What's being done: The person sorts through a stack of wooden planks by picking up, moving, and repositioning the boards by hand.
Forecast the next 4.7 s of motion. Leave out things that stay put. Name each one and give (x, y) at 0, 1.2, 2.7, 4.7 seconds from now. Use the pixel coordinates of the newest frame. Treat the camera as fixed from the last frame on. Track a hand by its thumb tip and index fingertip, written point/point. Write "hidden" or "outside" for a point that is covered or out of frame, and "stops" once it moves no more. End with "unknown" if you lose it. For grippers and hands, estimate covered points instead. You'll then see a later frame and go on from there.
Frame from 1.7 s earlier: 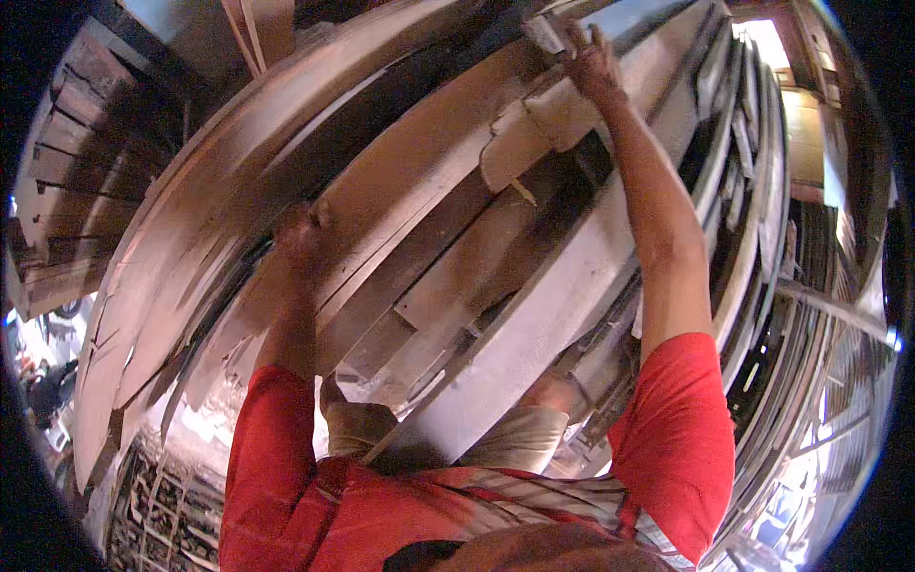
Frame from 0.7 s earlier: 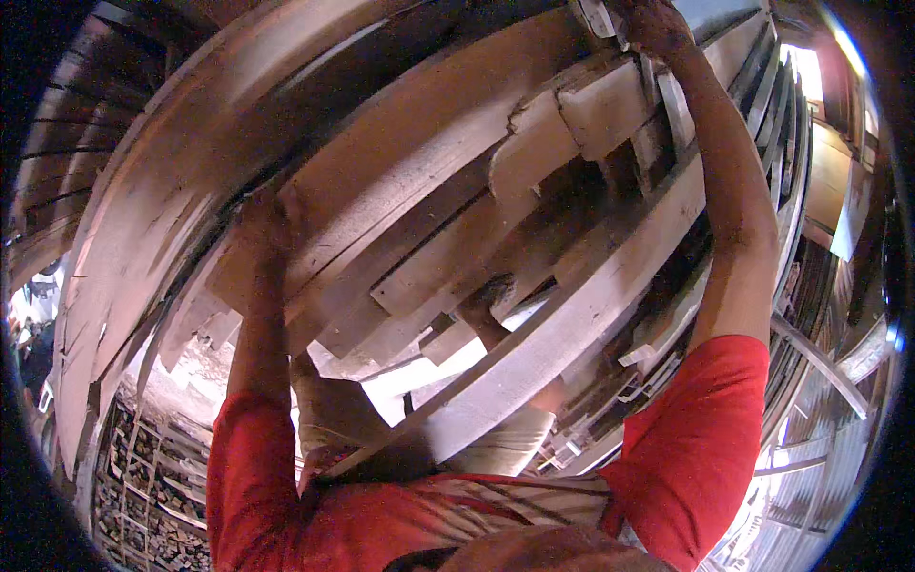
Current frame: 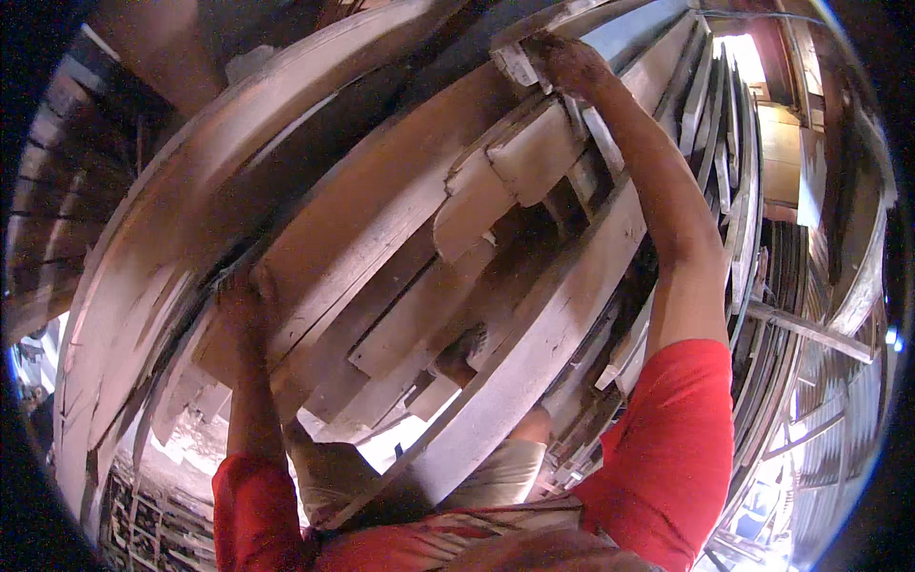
long gray-brown plank with one white face: (593, 257) (593, 257) (614, 266) (505, 351)
left hand: (264, 272)/(241, 269) (260, 271)/(244, 270) (546, 62)/(530, 62) (316, 280)/(304, 254)
right hand: (540, 62)/(525, 41) (569, 52)/(568, 40) (598, 160)/(635, 144) (581, 190)/(613, 168)

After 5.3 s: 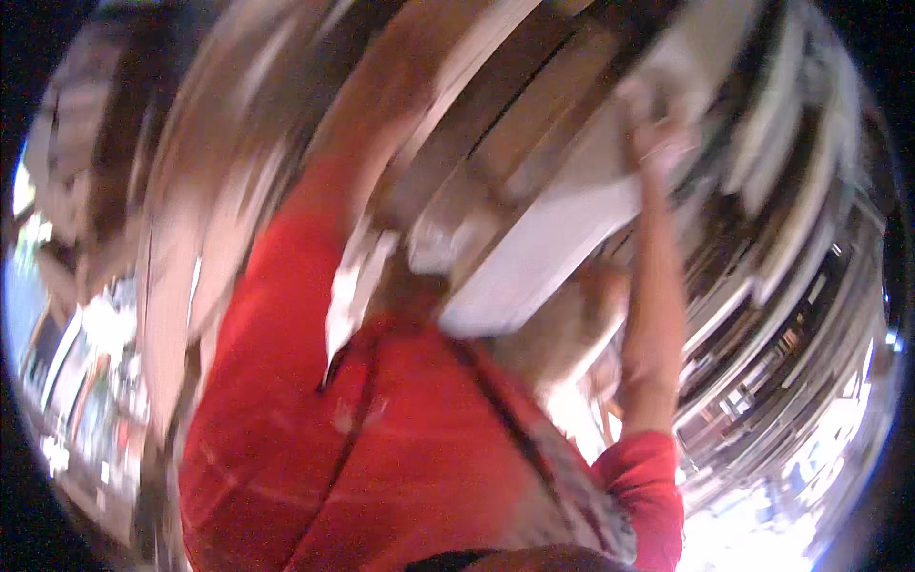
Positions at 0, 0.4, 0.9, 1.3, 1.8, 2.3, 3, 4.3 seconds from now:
long gray-brown plank with one white face: (636, 136) (659, 87) (659, 88) (627, 106) (563, 38) (608, 42) outside (714, 225)
left hand: (415, 121)/(404, 89) (410, 149)/(417, 102) (469, 194)/(455, 178) (482, 306)/(462, 276) (364, 255)/(341, 232) (468, 262)/(434, 234) (300, 184)/(283, 162) (535, 405)/(533, 360)
right hand: (613, 107)/(666, 86) (592, 118)/(642, 109) (602, 121)/(643, 110) (542, 256)/(547, 244) (433, 225)/(417, 205) (521, 239)/(514, 234) (385, 177)/(369, 161) (594, 336)/(589, 325)

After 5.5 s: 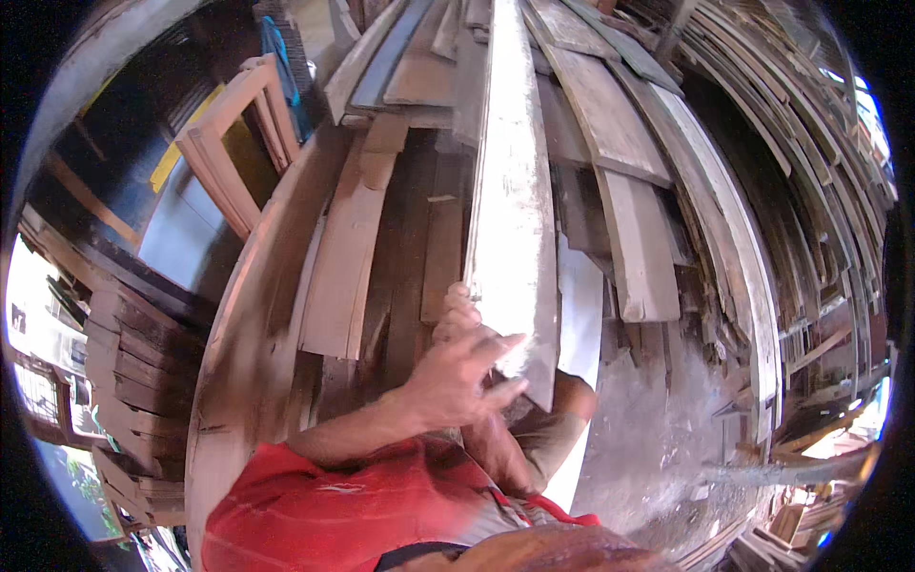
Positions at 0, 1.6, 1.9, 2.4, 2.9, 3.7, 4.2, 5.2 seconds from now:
long gray-brown plank with one white face: (510, 179) (526, 36) (514, 32) (495, 27) (495, 27) (495, 28) (450, 13) (446, 19)
left hand: (517, 374)/(517, 328) (559, 72)/(555, 75) (385, 188)/(391, 179) (352, 363)/(348, 361) (346, 271)/(335, 267) (351, 244)/(331, 235) stops
right hand: (482, 306)/(469, 307) (570, 120)/(590, 107) (413, 198)/(410, 175) (556, 327)/(563, 325) (524, 207)/(530, 203) (530, 51)/(543, 50) (472, 48)/(477, 40) (405, 92)/(397, 84)

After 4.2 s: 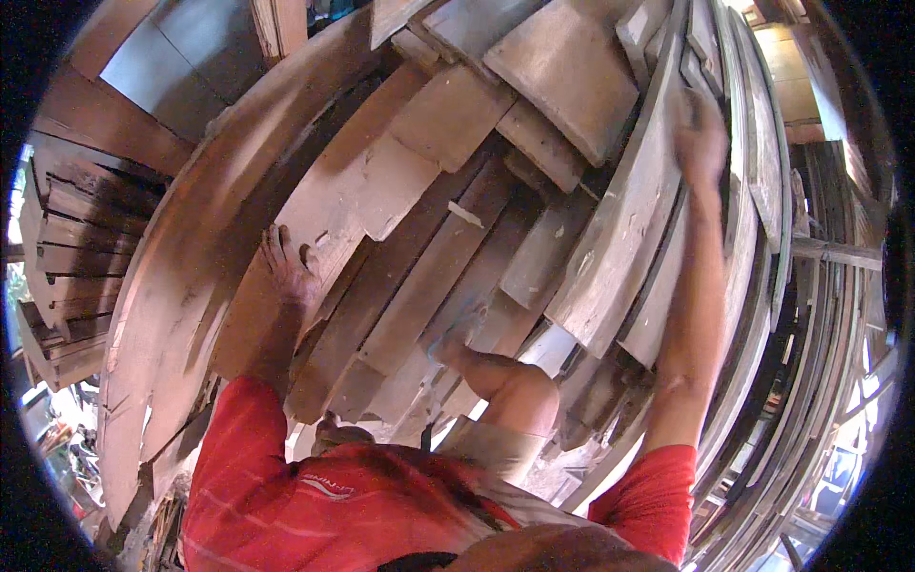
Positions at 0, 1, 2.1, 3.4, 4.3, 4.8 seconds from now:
long gray-brown plank with one white face: (703, 36) (684, 31) stops
right hand: (673, 103)/(687, 94) (518, 66)/(514, 43) (517, 68)/(518, 54) (586, 111)/(606, 131) (600, 131)/(615, 148) (596, 144)/(610, 157)

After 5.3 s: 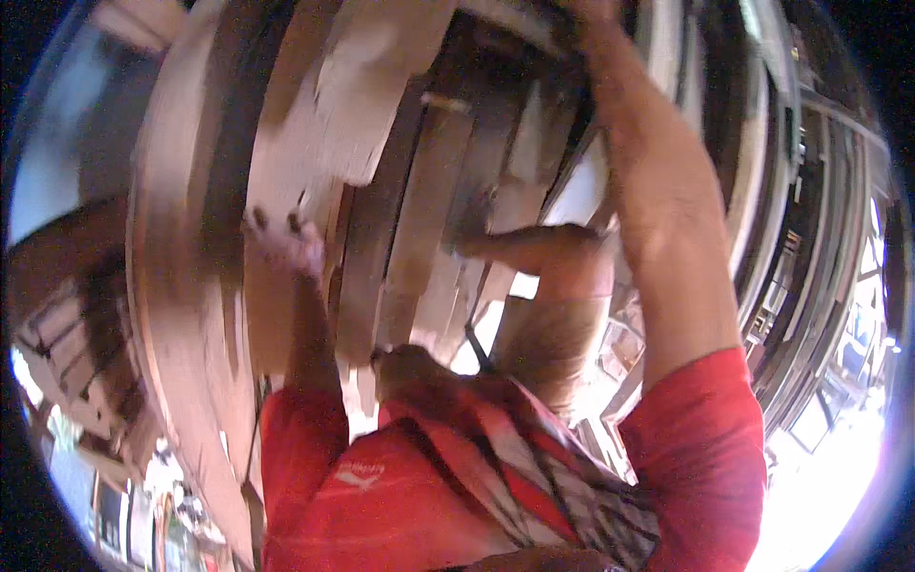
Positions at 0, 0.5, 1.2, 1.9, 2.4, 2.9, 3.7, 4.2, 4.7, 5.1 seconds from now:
left hand: (291, 207)/(254, 205) (300, 195)/(259, 186) (298, 193)/(266, 179) (281, 229)/(247, 202) (338, 94)/(315, 85) outside outside outside outside outside
right hand: outside (605, 96)/(661, 75) (609, 103)/(600, 87) (564, 139)/(566, 133) (557, 135)/(559, 136) (552, 144)/(548, 135) (503, 67)/(486, 72) outside outside outside

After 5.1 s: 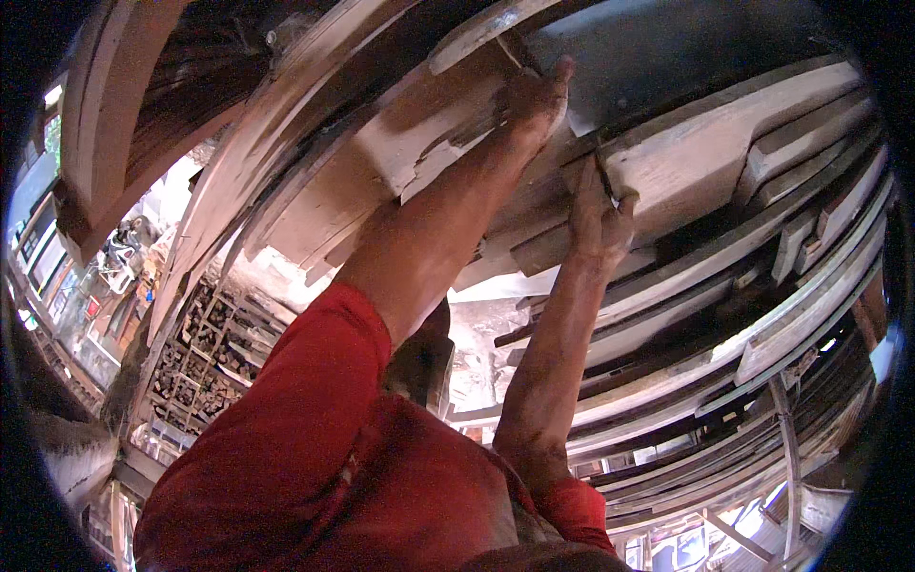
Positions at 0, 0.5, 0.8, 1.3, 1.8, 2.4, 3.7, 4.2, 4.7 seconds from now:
wide plank with one blue face: (672, 50) (659, 49) (628, 36) outside (758, 143) (740, 301) (721, 210) (697, 223) (658, 289)
left hand: (574, 65)/(544, 78) (584, 68)/(538, 48) (550, 35)/(519, 12) outside (488, 290)/(495, 242) (478, 456)/(464, 378) (489, 344)/(474, 300) (492, 342)/(466, 297) (367, 235)/(347, 210)
right hand: (636, 182)/(611, 155) (628, 178)/(607, 147) (547, 178)/(562, 170) (642, 179)/(589, 147) (618, 309)/(586, 243) (552, 421)/(547, 386) (536, 368)/(551, 352) (533, 360)/(552, 349) (560, 367)/(580, 359)

